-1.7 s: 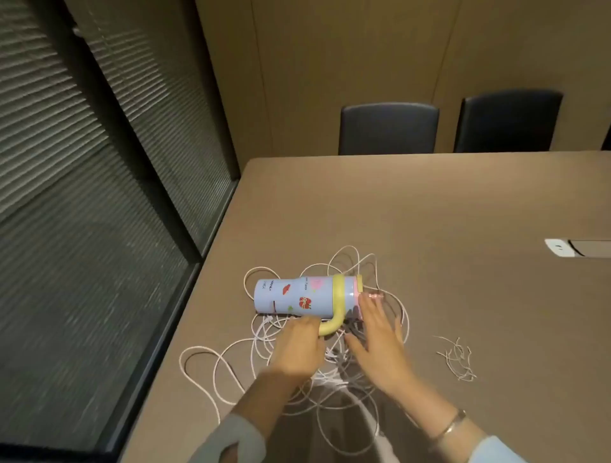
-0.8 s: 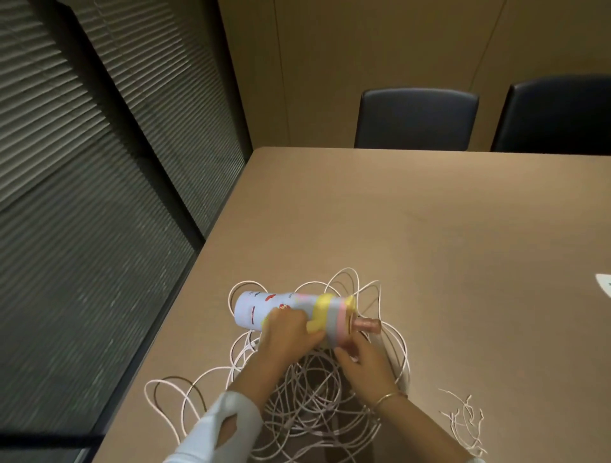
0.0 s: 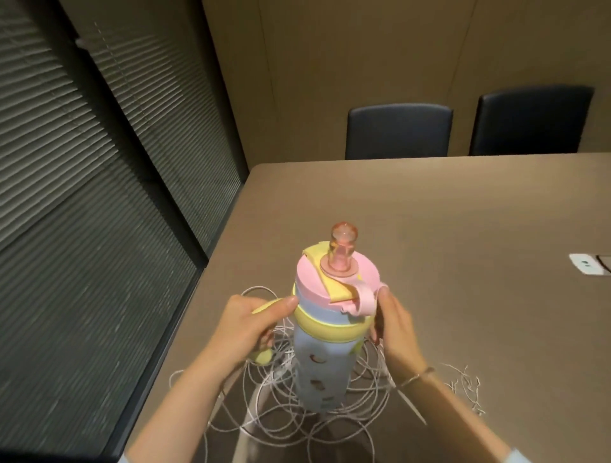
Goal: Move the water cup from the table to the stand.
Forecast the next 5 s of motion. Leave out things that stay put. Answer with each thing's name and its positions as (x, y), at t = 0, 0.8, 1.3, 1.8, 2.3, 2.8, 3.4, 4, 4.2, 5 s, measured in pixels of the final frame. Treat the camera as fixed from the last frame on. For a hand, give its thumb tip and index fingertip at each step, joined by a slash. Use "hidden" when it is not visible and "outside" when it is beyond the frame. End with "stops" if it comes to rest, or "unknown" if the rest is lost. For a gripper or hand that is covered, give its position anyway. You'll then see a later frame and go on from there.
pale blue water cup with pink lid and yellow handle: (330, 329) outside hidden hidden hidden hidden hidden hidden hidden hidden
left hand: (296, 301)/(265, 332) (510, 461)/outside unknown
right hand: (380, 286)/(369, 314) (608, 396)/(596, 447) unknown

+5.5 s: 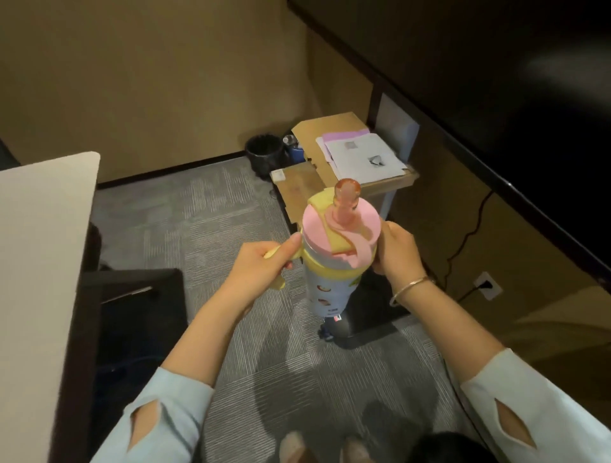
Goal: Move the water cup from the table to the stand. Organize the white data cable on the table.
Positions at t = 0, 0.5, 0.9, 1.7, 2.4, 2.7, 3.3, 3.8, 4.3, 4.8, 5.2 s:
pale blue water cup with pink lid and yellow handle: (338, 255) (342, 275) (344, 291) (349, 297) (350, 294) (350, 294) (344, 296) (344, 296) (344, 296) (344, 296) hidden
left hand: (299, 235)/(294, 267) (322, 265)/(318, 281) (328, 281)/(329, 291) (335, 288)/(337, 294) (337, 282)/(338, 290) (337, 282)/(335, 286) (327, 251)/(330, 253) (254, 212)/(261, 211) (30, 341)/(45, 340) unknown
right hand: (372, 215)/(372, 238) (364, 258)/(361, 268) (361, 277)/(358, 285) (365, 284)/(362, 291) (367, 281)/(364, 289) (368, 279)/(371, 285) (358, 253)/(356, 256) (289, 206)/(288, 215) (97, 300)/(89, 316) unknown

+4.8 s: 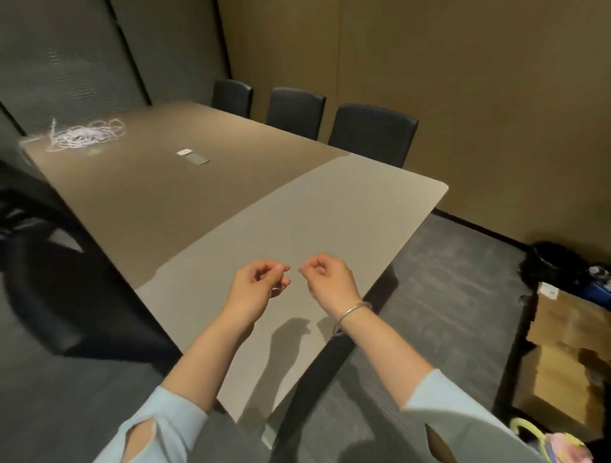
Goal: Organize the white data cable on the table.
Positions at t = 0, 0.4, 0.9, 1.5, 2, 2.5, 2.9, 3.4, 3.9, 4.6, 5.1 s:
left hand: (281, 266)/(290, 271) (84, 270)/(95, 272) outside outside outside outside outside outside outside (16, 134)/(19, 134) (16, 133)/(17, 135)
right hand: (301, 266)/(302, 275) (103, 268)/(99, 275) outside outside outside outside outside outside outside (16, 136)/(24, 140) (21, 129)/(25, 127)

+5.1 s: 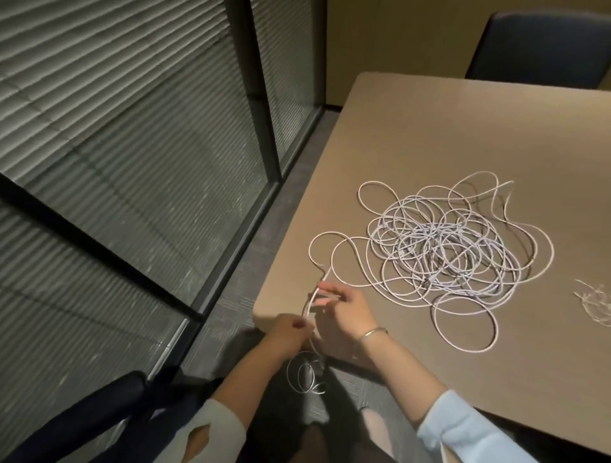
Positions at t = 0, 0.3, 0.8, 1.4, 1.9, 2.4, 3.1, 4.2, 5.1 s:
long tangled white data cable: (434, 250) (434, 251) (441, 249) (443, 249) (444, 247) (444, 253) (450, 248) (452, 246) (431, 254)
left hand: (313, 327)/(316, 330) (320, 261)/(324, 265) (339, 301)/(346, 295) (357, 244)/(362, 235) (366, 236)/(369, 238) (360, 281)/(368, 274) (381, 184)/(385, 197) (361, 170)/(372, 180) (374, 245)/(369, 232)
right hand: (328, 308)/(318, 291) (328, 327)/(315, 312) (356, 229)/(356, 220) (348, 262)/(346, 272) (363, 294)/(349, 275) (416, 186)/(410, 173) (376, 232)/(368, 227) (356, 241)/(354, 230) (426, 128)/(426, 138)

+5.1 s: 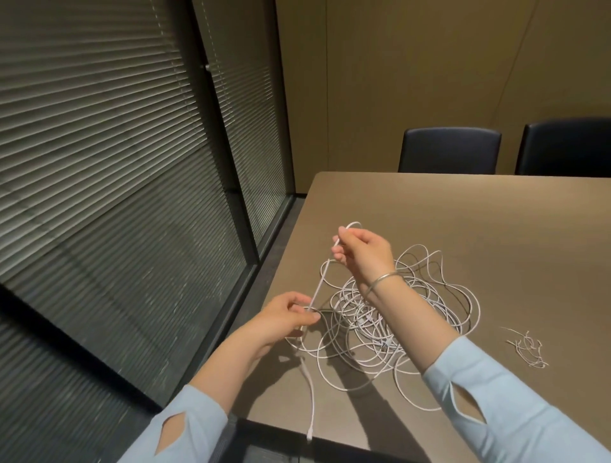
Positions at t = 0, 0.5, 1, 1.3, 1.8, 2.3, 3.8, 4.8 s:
long tangled white data cable: (382, 320) (384, 319) (381, 324) (380, 321) (378, 316) (379, 307) (388, 293) (362, 286)
left hand: (318, 317)/(315, 306) (312, 258)/(315, 259) (306, 247)/(312, 248) (292, 262)/(295, 264) (274, 237)/(284, 252) (269, 220)/(287, 232) (326, 239)/(337, 255) (313, 256)/(324, 255)
right hand: (338, 231)/(338, 238) (352, 260)/(353, 235) (312, 242)/(308, 232) (333, 214)/(332, 228) (360, 231)/(364, 234) (309, 276)/(304, 255) (349, 249)/(354, 234) (352, 268)/(347, 266)

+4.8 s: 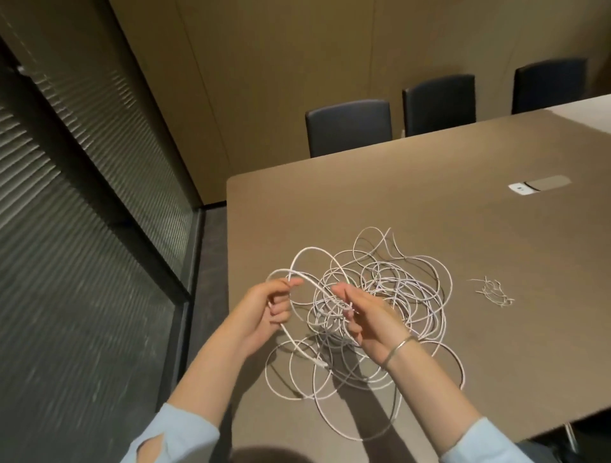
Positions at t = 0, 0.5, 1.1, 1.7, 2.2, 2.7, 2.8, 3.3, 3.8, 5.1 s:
long tangled white data cable: (363, 307) (380, 321) (372, 355) (353, 386) (372, 369) (370, 360) (372, 357) (375, 354) (388, 340) (370, 333)
left hand: (291, 292)/(303, 286) (335, 304)/(346, 298) (322, 341)/(329, 321) (314, 382)/(324, 369) (326, 345)/(325, 361) (322, 327)/(324, 334) (319, 323)/(318, 333) (325, 329)/(321, 334) (331, 321)/(346, 325) (273, 310)/(281, 325)
right hand: (343, 290)/(334, 288) (339, 324)/(347, 325) (325, 356)/(345, 360) (318, 390)/(321, 388) (340, 372)/(345, 374) (349, 352)/(351, 352) (344, 356)/(348, 354) (344, 336)/(352, 331) (345, 335)/(346, 326) (402, 277)/(388, 284)

